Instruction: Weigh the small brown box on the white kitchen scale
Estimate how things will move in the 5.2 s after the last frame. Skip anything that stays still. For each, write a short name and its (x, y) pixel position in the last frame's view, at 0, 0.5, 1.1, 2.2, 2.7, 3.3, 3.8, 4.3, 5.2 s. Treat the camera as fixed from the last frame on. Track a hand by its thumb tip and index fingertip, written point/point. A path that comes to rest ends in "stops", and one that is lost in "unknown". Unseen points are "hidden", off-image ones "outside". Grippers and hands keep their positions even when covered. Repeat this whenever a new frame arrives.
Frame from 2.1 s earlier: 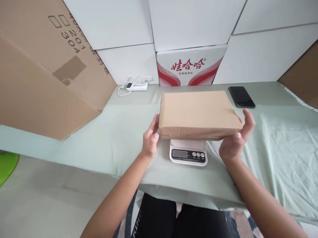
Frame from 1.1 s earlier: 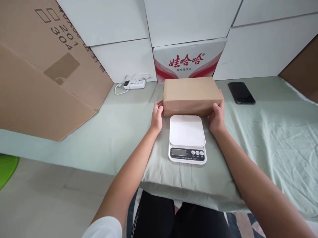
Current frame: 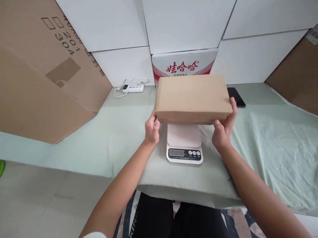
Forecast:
small brown cardboard box: (193, 99) (193, 118) (191, 92) (187, 100) (198, 110) (195, 118) (197, 117) (200, 113) (188, 99)
left hand: (158, 120)/(165, 110) (156, 136)/(163, 124) (158, 105)/(166, 100) (160, 106)/(167, 103) (154, 129)/(161, 113) (152, 132)/(158, 119) (154, 134)/(162, 120) (153, 128)/(165, 117) (155, 103)/(157, 99)
right hand: (213, 121)/(228, 96) (219, 136)/(229, 115) (213, 107)/(224, 84) (204, 110)/(210, 92) (217, 135)/(239, 106) (225, 139)/(239, 116) (223, 139)/(235, 114) (225, 134)/(242, 107) (205, 119)/(220, 101)

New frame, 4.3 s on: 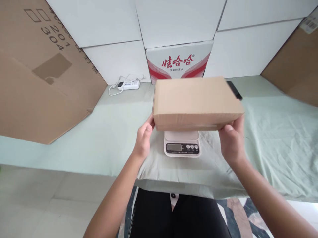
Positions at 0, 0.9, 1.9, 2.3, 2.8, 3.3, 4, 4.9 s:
small brown cardboard box: (196, 104) (184, 93) (185, 93) (183, 93) (184, 93) (197, 85) (193, 109) (193, 109)
left hand: (149, 121)/(161, 111) (150, 98)/(153, 95) unknown
right hand: (223, 124)/(238, 96) (202, 112)/(217, 93) (199, 99)/(201, 89) (197, 102)/(199, 94) (199, 102)/(201, 93) unknown

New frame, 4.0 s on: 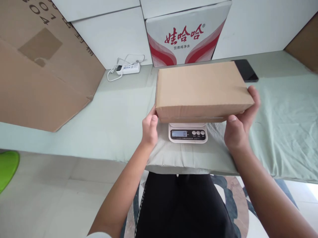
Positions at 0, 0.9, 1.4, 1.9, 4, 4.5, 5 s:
small brown cardboard box: (201, 93) (201, 94) (201, 94) (201, 94) (201, 94) (204, 90) (209, 85)
left hand: (154, 114)/(165, 103) (134, 84)/(146, 82) (142, 85)/(151, 86) (137, 80)/(136, 96) (156, 79)/(159, 76) unknown

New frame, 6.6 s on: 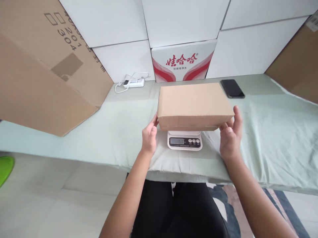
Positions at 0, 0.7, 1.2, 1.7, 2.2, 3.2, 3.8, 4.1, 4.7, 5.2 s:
small brown cardboard box: (194, 107) (199, 72) (188, 89) (187, 90) (187, 90) (191, 109) stops
left hand: (154, 125)/(159, 113) (152, 97)/(162, 88) (160, 96)/(167, 92) (157, 95)/(162, 94) (159, 96)/(167, 96) (154, 125)/(161, 114) (148, 122)/(153, 109) (147, 120)/(153, 109) (148, 120)/(155, 109) (146, 118)/(155, 109)

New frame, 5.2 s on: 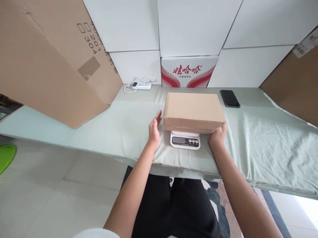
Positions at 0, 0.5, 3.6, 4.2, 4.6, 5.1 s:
small brown cardboard box: (194, 114) (194, 114) (194, 114) (194, 114) (187, 99) (187, 99)
left hand: (154, 117)/(161, 111) (152, 115)/(158, 110) (132, 101)/(143, 94) (155, 97)/(166, 95) (159, 97)/(170, 97) (160, 98)/(170, 97)
right hand: (216, 119)/(215, 126) (216, 119)/(218, 126) (222, 104)/(227, 99) (207, 104)/(212, 94) (202, 106)/(209, 95) (201, 106)/(208, 95)

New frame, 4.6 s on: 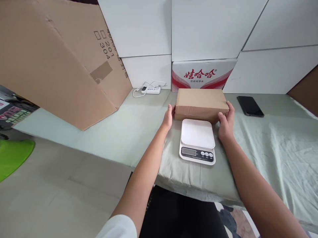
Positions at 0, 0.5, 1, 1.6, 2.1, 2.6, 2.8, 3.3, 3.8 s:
small brown cardboard box: (201, 105) (200, 105) (200, 106) (200, 106) (200, 106) (200, 105) (201, 104) (208, 114) (206, 122)
left hand: (168, 102)/(180, 102) (170, 103)/(180, 103) (170, 104)/(178, 104) (171, 104)/(178, 104) (173, 104)/(178, 102) (172, 104)/(178, 104) (173, 104)/(179, 103) (173, 124)/(178, 110) (173, 130)/(177, 118)
right hand: (217, 114)/(225, 102) (216, 114)/(225, 102) (217, 114)/(224, 101) (216, 115)/(220, 103) (215, 115)/(223, 102) (212, 115)/(219, 102) (211, 115)/(221, 100) (221, 131)/(245, 112) (221, 137)/(230, 120)

